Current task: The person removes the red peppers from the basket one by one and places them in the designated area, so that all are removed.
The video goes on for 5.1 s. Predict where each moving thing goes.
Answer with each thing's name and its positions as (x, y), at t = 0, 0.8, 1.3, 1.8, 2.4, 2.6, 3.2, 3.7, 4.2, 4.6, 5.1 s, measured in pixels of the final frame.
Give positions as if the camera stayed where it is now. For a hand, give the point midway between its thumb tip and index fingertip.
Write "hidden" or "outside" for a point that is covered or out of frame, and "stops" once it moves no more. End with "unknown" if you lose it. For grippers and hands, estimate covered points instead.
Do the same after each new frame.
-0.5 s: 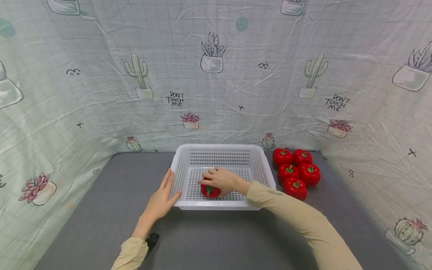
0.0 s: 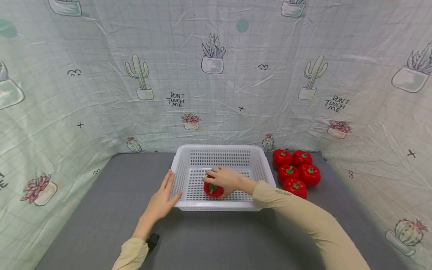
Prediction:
red bell pepper: (214, 187) (226, 181) (239, 178) (259, 174) (283, 174) (293, 176) (319, 182) (329, 186) (326, 190) (320, 193) (318, 194)
right hand: (209, 190) (222, 183) (236, 182) (252, 176) (278, 174) (287, 176) (314, 182) (324, 186) (321, 192) (316, 196) (313, 196)

